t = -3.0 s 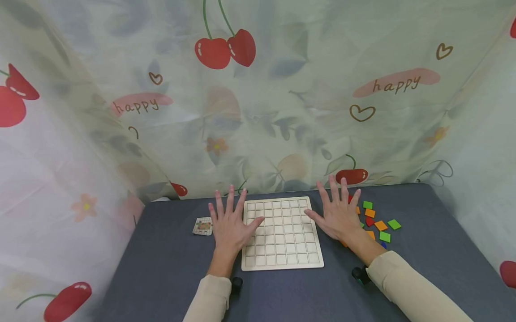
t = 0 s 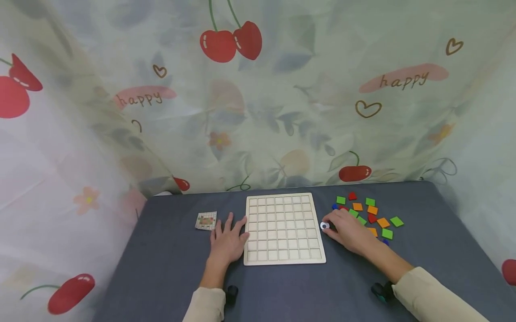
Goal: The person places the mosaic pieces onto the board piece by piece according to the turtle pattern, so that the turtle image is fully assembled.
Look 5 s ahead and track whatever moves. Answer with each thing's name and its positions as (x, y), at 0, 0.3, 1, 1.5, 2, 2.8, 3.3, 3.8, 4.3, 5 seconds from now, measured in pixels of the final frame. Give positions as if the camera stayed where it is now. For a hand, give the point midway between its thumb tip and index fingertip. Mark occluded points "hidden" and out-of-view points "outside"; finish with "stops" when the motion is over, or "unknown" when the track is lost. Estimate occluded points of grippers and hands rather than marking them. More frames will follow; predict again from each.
white round eye piece: (325, 225) (313, 219) (282, 211) (265, 210) (254, 208) stops
right hand: (321, 225) (310, 218) (280, 210) (263, 208) (252, 207) (252, 207) (265, 195) (283, 202) (305, 206) (332, 199)

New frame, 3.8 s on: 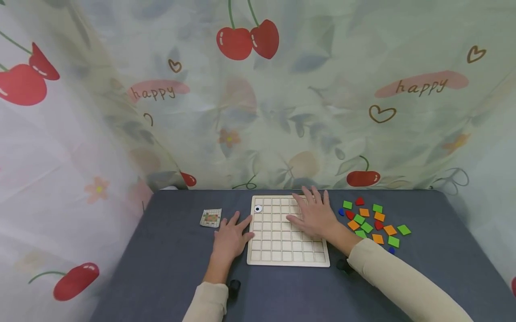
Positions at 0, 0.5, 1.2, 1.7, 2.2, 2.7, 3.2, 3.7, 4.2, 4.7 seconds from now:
green square tile: (347, 205) (347, 205) (347, 205) (346, 204) (338, 206) (314, 208) (287, 211) (262, 215) (258, 215) (257, 217)
right hand: (289, 203) (311, 209) (339, 202) (344, 202) (336, 204) (312, 206) (284, 211) (263, 213) stops

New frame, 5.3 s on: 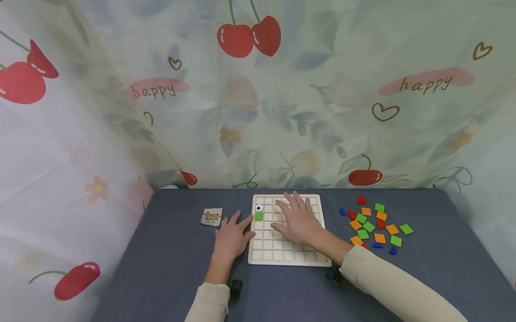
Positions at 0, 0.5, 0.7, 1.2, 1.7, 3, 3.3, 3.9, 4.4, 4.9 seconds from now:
red quarter-circle tile: (352, 215) (352, 215) (352, 215) (352, 215) (352, 215) (323, 212) (310, 211) (284, 204) (269, 204) (267, 208)
right hand: (273, 210) (295, 214) (303, 213) (331, 212) (346, 212) (319, 213) (309, 210) (283, 204) (268, 202) (267, 205)

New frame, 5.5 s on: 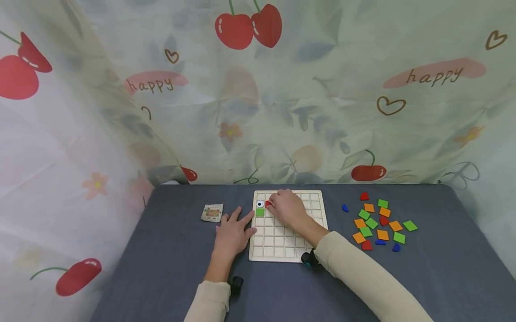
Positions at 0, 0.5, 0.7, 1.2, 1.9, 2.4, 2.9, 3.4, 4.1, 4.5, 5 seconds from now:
orange square tile: (368, 207) (368, 207) (368, 207) (368, 207) (368, 207) (368, 207) (368, 207) (369, 207) (344, 204) (321, 205) (293, 208)
right hand: (270, 201) (278, 193) (283, 194) (301, 205) (333, 210) (357, 207) (367, 206) (367, 207) (343, 204) (320, 204) (292, 206)

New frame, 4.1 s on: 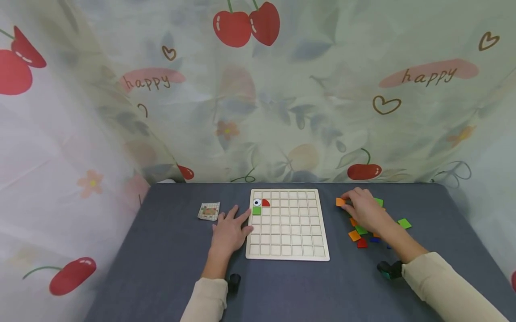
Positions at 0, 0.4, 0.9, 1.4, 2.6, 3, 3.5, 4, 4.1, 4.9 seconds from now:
orange square tile: (340, 202) (317, 203) (290, 207) (269, 210) stops
right hand: (339, 202) (317, 202) (289, 205) (270, 208) (268, 206) (276, 204) (294, 206) (319, 208) (323, 208) (350, 209)

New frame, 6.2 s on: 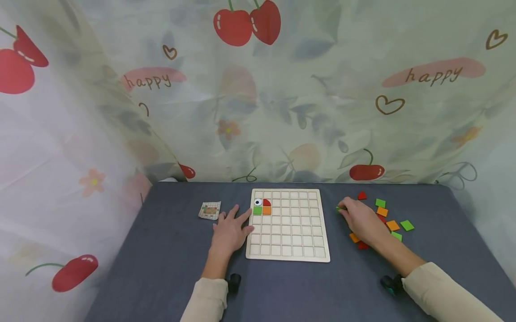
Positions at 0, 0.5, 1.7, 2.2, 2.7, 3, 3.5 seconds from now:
green square tile: (340, 207) (321, 209) (271, 216) (267, 218) stops
right hand: (336, 209) (316, 208) (270, 215) stops

